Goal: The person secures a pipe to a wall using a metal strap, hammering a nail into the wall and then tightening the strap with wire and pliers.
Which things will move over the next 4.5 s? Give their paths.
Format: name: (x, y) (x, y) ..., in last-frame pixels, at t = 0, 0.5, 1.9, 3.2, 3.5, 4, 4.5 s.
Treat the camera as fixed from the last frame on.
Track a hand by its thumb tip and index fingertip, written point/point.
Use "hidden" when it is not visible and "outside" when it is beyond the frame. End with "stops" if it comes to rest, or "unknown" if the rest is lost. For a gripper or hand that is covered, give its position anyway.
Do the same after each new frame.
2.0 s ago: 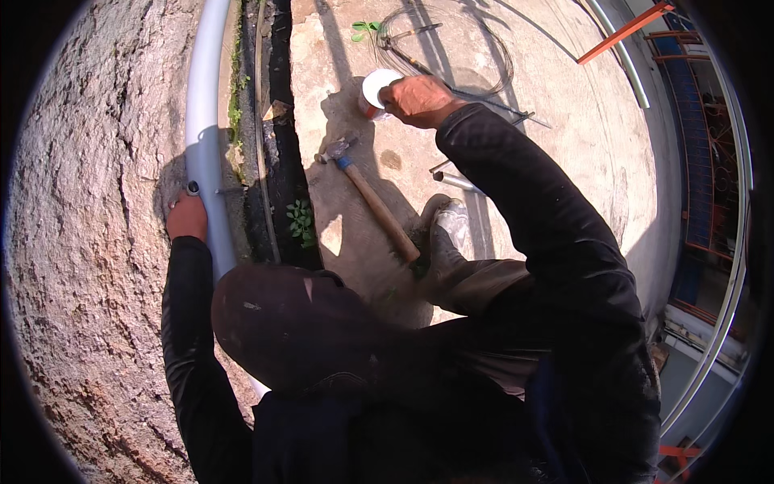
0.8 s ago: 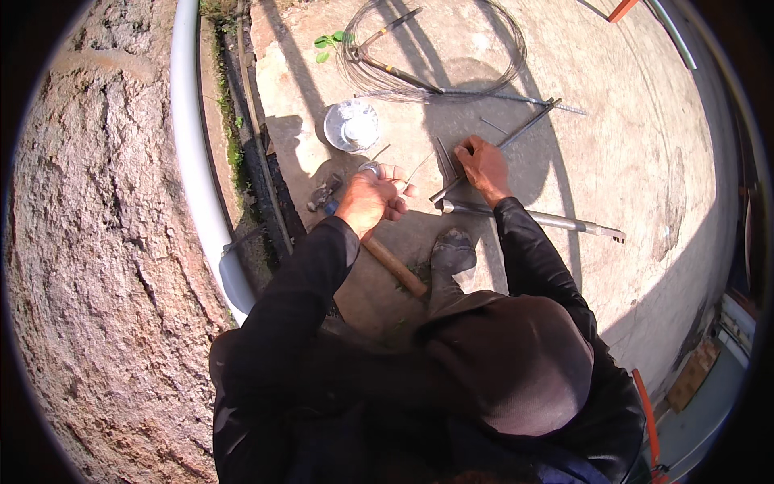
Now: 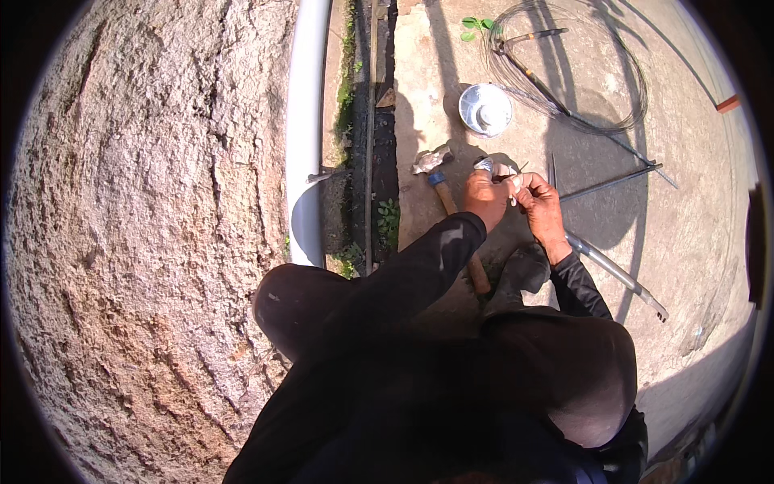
wooden-handled hammer with blue band: (452, 211) (464, 208) (467, 189) (453, 192) (392, 177) (358, 195) (334, 193)
steel nail: (520, 172) (305, 176) hidden hidden hidden hidden hidden
steel nail: (514, 191) (292, 189) hidden hidden hidden hidden hidden
left hand: (517, 180)/(509, 176) (295, 185)/(304, 165) (305, 214)/(302, 214) (288, 155)/(283, 145) (281, 165)/(288, 152) (289, 160)/(294, 142) (282, 163)/(282, 141)
right hand: (512, 184)/(511, 187) (480, 257)/(482, 213) (514, 218)/(487, 180) (469, 253)/(467, 225) (395, 197)/(403, 190) (360, 207)/(369, 220) (329, 201)/(340, 211)

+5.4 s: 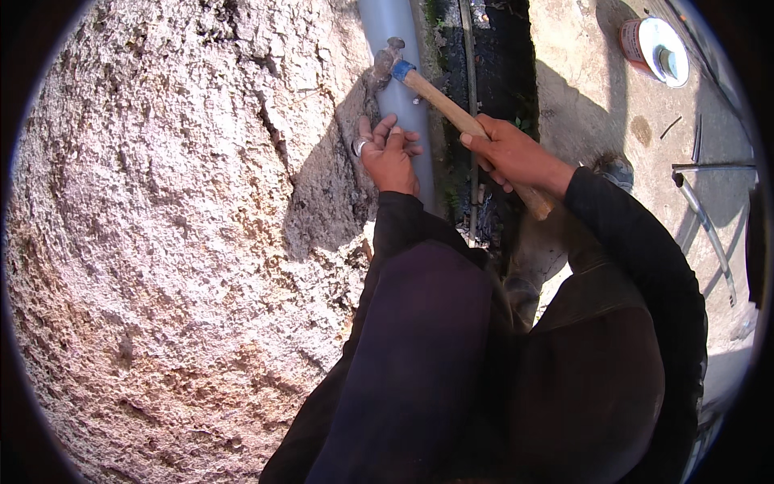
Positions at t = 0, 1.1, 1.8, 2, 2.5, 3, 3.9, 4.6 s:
wooden-handled hammer with blue band: (460, 119) (463, 118) (440, 151) (439, 153) (464, 132) (428, 160) (430, 166) (423, 164)
left hand: (399, 129)/(363, 119) (422, 108)/(379, 87) (415, 98)/(389, 72) (416, 98)/(390, 74) (415, 101)/(389, 78) (413, 110)/(382, 81) (409, 112)/(380, 83) (399, 157)/(405, 154)
right hand: (464, 141)/(475, 150) (456, 130)/(467, 134) (425, 159)/(443, 114) (423, 162)/(446, 118) (439, 141)/(474, 100) (414, 171)/(431, 121) (416, 175)/(445, 129) (420, 164)/(449, 115)

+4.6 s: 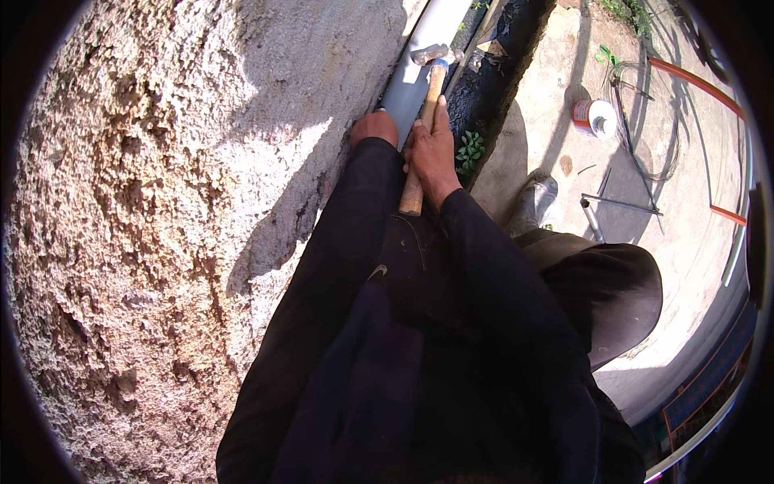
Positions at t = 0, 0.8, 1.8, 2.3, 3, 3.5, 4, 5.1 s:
wooden-handled hammer with blue band: (426, 121) (428, 120) (461, 111) (482, 112) (468, 115) (510, 57) (559, 142) (462, 111)
left hand: (381, 121)/(380, 125) (382, 117)/(381, 124) (379, 118)/(377, 126) (381, 113)/(377, 122) (381, 116)/(379, 126) (387, 112)/(383, 115) (407, 115)/(381, 72) (408, 117)/(384, 69)
right hand: (428, 118)/(462, 97) (419, 120)/(443, 94) (450, 110)/(487, 95) (460, 111)/(482, 100) (460, 111)/(498, 100) (499, 39)/(509, 31) (565, 173)/(568, 155) (465, 121)/(463, 93)

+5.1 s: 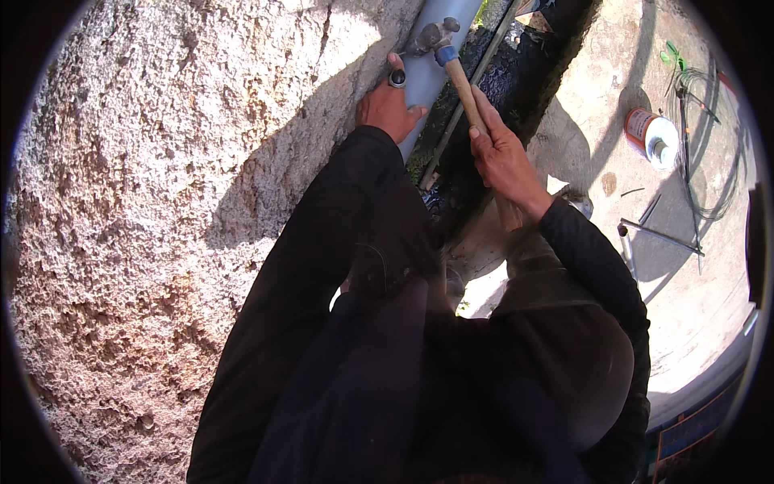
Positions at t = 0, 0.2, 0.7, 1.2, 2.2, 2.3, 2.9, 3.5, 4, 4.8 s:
wooden-handled hammer with blue band: (474, 116) (496, 100) (590, 170) (592, 204) stops
thin piece of tie wire: hidden hidden hidden hidden (681, 168) (678, 165) (667, 153) (685, 169) (724, 215) (469, 228)
left hand: (417, 108)/(384, 53) (416, 106)/(384, 52) (401, 106)/(376, 51) (394, 105)/(372, 55) (637, 174)/(634, 140) (665, 164)/(657, 134) (683, 86)/(680, 83) unknown
right hand: (478, 127)/(480, 88) (494, 119)/(500, 80) (591, 208)/(600, 179) (658, 205)/(662, 202) (692, 180)/(693, 180) (679, 178)/(684, 179) (665, 184)/(671, 181) (689, 213)/(704, 216) unknown

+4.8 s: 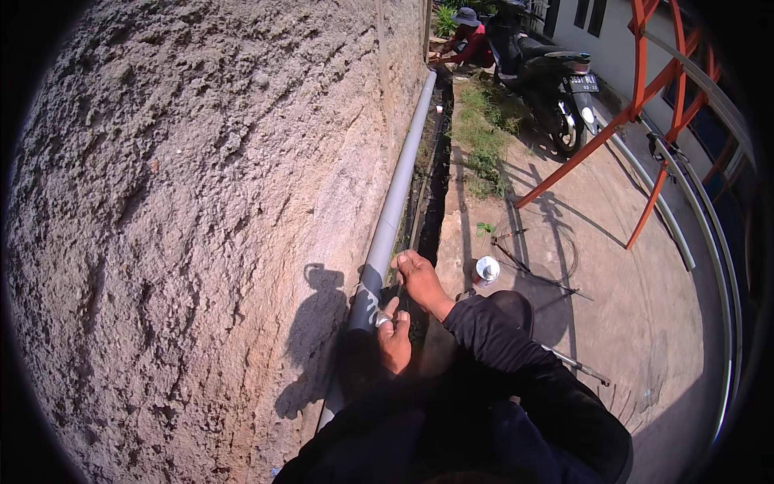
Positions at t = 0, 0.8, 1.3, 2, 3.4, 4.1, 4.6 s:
thin piece of tie wire: (399, 288) (402, 249) (430, 249) (440, 239) (445, 244) (457, 253) (501, 287)
left hand: (398, 310)/(394, 299) (403, 254)/(406, 259) (412, 285)/(419, 277) (426, 272)/(431, 269) (345, 119)/(349, 113) (371, 127)/(377, 121) (422, 188)/(423, 191)
right hand: (397, 257)/(390, 266) (412, 239)/(403, 237) (461, 213)/(450, 208) (467, 214)/(458, 213) (520, 335)/(527, 329) (527, 344)/(528, 339) (598, 322)/(590, 316)

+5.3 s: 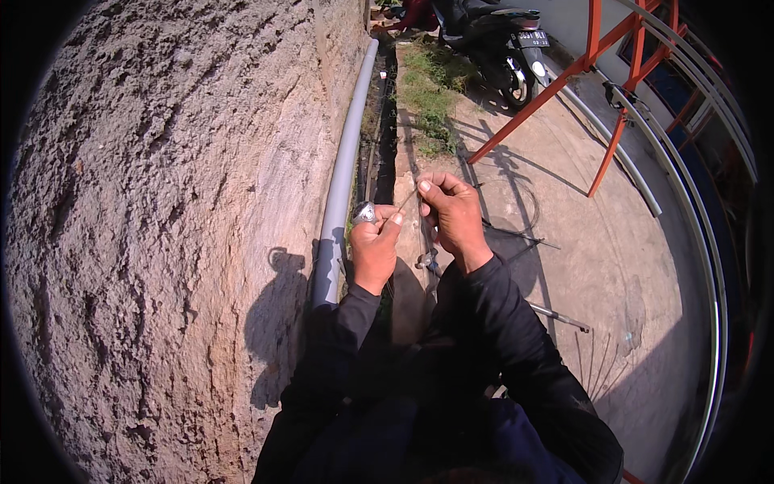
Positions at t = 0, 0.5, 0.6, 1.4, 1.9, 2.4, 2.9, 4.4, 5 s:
thin piece of tie wire: (406, 201) (394, 214) (398, 214) (367, 217) (346, 265) (351, 282) (341, 271) (325, 268) hidden
left hand: (398, 214)/(398, 212) (387, 277)/(388, 281) (383, 282)/(385, 287) (306, 262)/(314, 267) (338, 267)/(339, 269) (342, 275)/(345, 279) (342, 274)/(343, 278) (328, 285)/(324, 275) (325, 279)/(320, 271)
right hand: (423, 182)/(419, 181) (460, 171)/(457, 174) (469, 170)/(465, 174) (443, 182)/(439, 189) (360, 269)/(355, 256) (351, 283)/(351, 274) (345, 265)/(345, 263) (323, 251)/(325, 253) (325, 267)/(332, 267)

